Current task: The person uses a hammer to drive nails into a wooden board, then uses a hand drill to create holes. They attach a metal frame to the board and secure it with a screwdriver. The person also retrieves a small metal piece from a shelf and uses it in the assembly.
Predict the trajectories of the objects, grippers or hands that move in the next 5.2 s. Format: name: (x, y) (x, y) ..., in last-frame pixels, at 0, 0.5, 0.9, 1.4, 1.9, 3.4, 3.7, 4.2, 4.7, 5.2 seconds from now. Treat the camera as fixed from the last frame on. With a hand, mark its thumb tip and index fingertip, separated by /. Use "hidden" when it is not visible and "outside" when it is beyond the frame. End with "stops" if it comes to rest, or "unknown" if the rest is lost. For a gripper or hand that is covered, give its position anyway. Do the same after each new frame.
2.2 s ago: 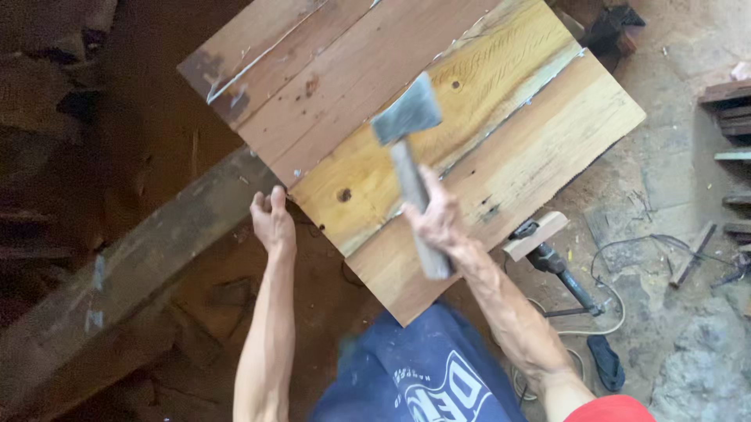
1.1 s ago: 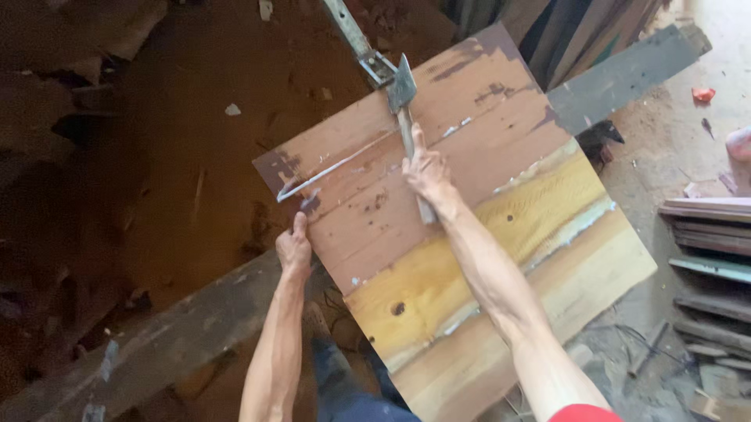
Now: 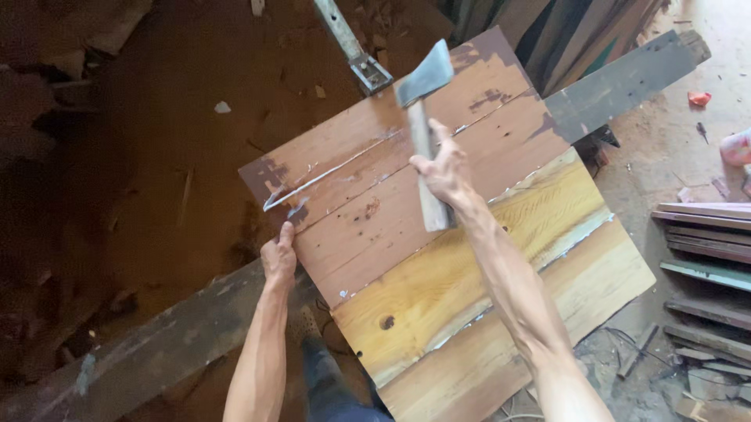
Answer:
wooden-handled hatchet: (422, 129) (416, 131) (477, 91) (421, 159) (448, 200) (556, 213) (485, 219) (450, 171) (415, 134) (422, 164)
left hand: (287, 222)/(292, 233) (285, 221)/(288, 242) (286, 225)/(284, 227) (288, 222)/(290, 231) (300, 212)/(291, 214) (406, 262)/(395, 204) (410, 264)/(396, 203) (410, 261)/(398, 201) (407, 261)/(396, 201) (404, 260)/(396, 201)
right hand: (415, 153)/(435, 109) (418, 161)/(424, 123) (461, 121)/(505, 76) (416, 180)/(437, 134) (445, 225)/(461, 186) (531, 235)/(573, 208) (478, 233)/(512, 197) (438, 189)/(466, 146) (416, 164)/(424, 119) (428, 187)/(432, 147)

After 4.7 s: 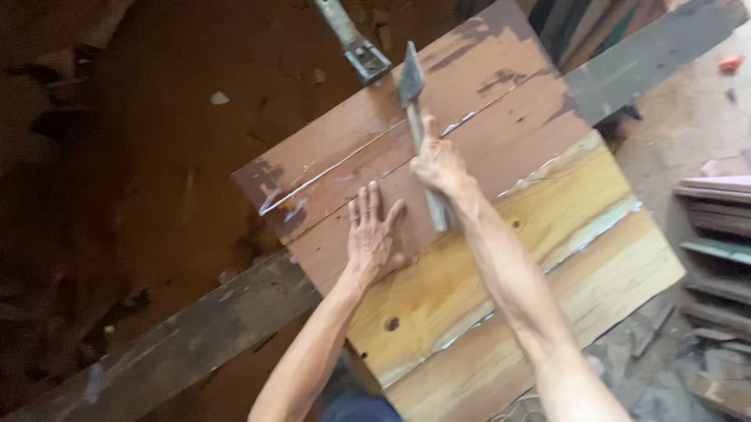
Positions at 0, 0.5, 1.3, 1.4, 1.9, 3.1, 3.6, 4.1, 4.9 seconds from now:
wooden-handled hatchet: (418, 129) (425, 162) (452, 223) (463, 233) (468, 239) stops
left hand: (411, 266)/(398, 203) (408, 265)/(398, 203) (402, 260)/(387, 194) (402, 261)/(388, 195) (458, 356)/(492, 348) (536, 414)/(544, 366) (547, 395)/(568, 375) (548, 390)/(568, 370) (569, 389)/(602, 368)
right hand: (418, 163)/(426, 114) (432, 187)/(435, 145) (448, 273)/(469, 255) (462, 309)/(475, 297) outside outside outside outside outside

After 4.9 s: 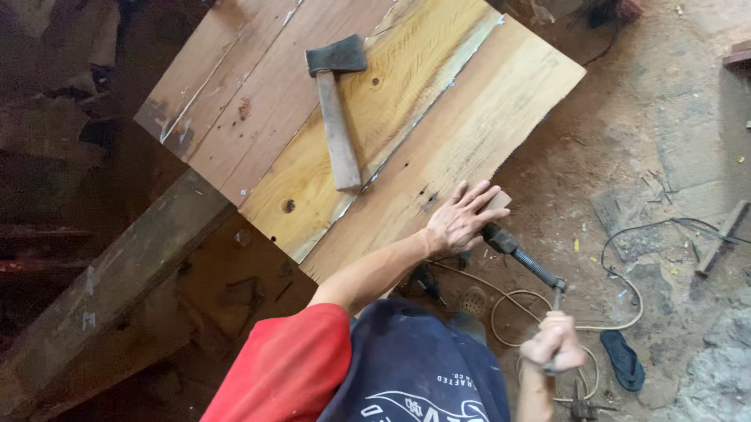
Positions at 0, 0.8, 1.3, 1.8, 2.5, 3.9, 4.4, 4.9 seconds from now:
metal bar clamp crank handle: (555, 325) (568, 294) (519, 283) (510, 288) (527, 309) (570, 326) (613, 299) (586, 298)
left hand: (479, 242)/(507, 212) (473, 240)/(503, 212) (486, 245)/(514, 244) (488, 242)/(495, 242) (499, 245)/(500, 244) (501, 248)/(498, 242) (497, 245)/(501, 242) (491, 244)/(499, 242)
right hand: (556, 327)/(542, 334) (526, 286)/(585, 265) (515, 259)/(511, 268) (510, 273)/(501, 280) (495, 317)/(509, 327) (603, 330)/(581, 348) (630, 269)/(615, 286) (613, 283)/(611, 267)

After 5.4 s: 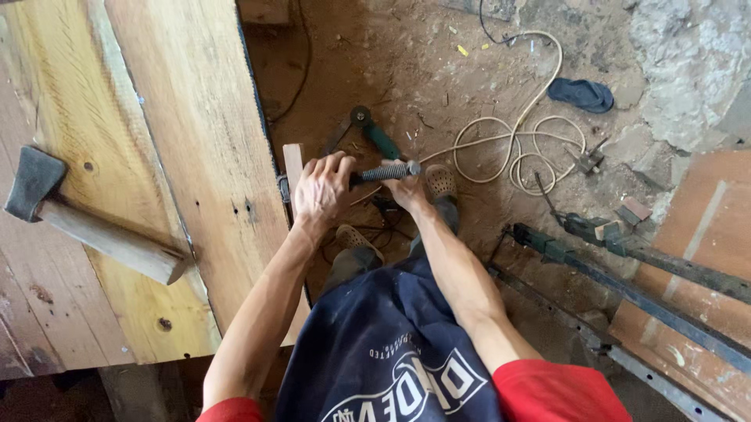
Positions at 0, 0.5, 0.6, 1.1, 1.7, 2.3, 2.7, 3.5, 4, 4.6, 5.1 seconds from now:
wooden-handled hatchet: (88, 223) (88, 223) (88, 223) (88, 223) (88, 223) (88, 223) (95, 222) (100, 213) outside (131, 205) (136, 184)
metal bar clamp crank handle: (408, 176) (419, 176) (426, 177) (452, 182) (461, 177) (362, 152) (416, 185) stops
left hand: (342, 177)/(346, 159) (350, 174)/(345, 172) (348, 173)/(346, 172) (354, 170)/(352, 165) (357, 168)/(356, 162) (299, 254)/(294, 240) (112, 263)/(78, 257) (109, 263)/(83, 251) (117, 261)/(94, 246) (109, 262)/(86, 247) (133, 308)/(115, 330)
right hand: (384, 174)/(384, 167) (395, 165)/(397, 171) (401, 172)/(402, 174) (406, 215)/(410, 227) (422, 217)/(429, 211) (230, 216)/(243, 207) (123, 254)/(128, 218) (137, 230)/(128, 202) (48, 256)/(34, 211) (160, 228)/(157, 195) (167, 206)/(158, 178)

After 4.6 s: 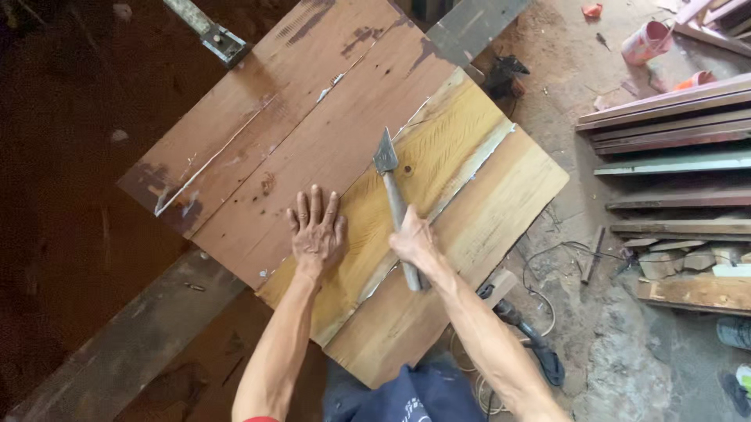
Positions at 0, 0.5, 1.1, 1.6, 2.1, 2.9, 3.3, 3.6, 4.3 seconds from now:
wooden-handled hatchet: (397, 205) (411, 199) (396, 235) (354, 260) (360, 253) (398, 274) (420, 301) (469, 252) (541, 212)
left hand: (341, 218)/(332, 192) (300, 255)/(264, 256) (264, 276)/(257, 273) (270, 275)/(261, 274) (284, 293)/(274, 293) (331, 342)/(336, 338) (326, 341)/(327, 331) stops
right hand: (397, 233)/(410, 214) (412, 225)/(421, 207) (401, 272)/(399, 242) (372, 279)/(371, 251) (383, 285)/(379, 260) (413, 304)/(407, 281) (432, 331)/(424, 304) (446, 316)/(452, 289) (496, 308)/(497, 276)

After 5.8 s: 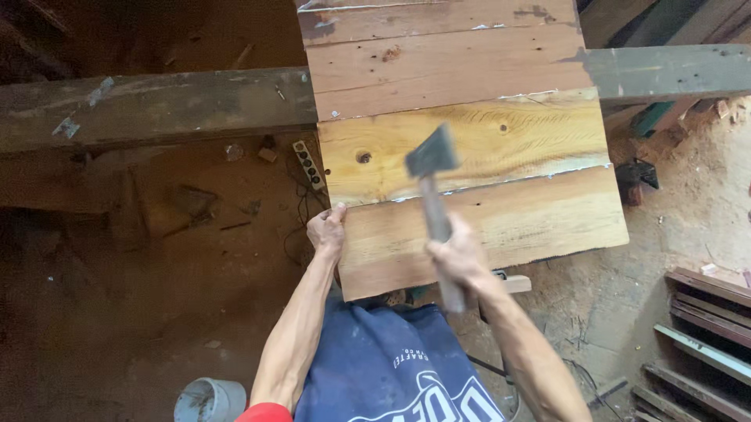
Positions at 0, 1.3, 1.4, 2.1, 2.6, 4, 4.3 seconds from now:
wooden-handled hatchet: (434, 209) (452, 133) (452, 141) (521, 60) (433, 143) (459, 146) (467, 155)
left hand: (342, 208)/(342, 216) (342, 204)/(336, 212) (343, 196)/(330, 203) (341, 201)/(343, 220) (343, 199)/(339, 221) (334, 202)/(333, 215) (338, 201)/(339, 213)
right hand: (429, 243)/(438, 223) (451, 156)/(462, 147) (449, 165)/(457, 152) (484, 116)/(502, 96) (435, 173)/(447, 155) (456, 175)/(469, 161) (456, 176)/(467, 166)

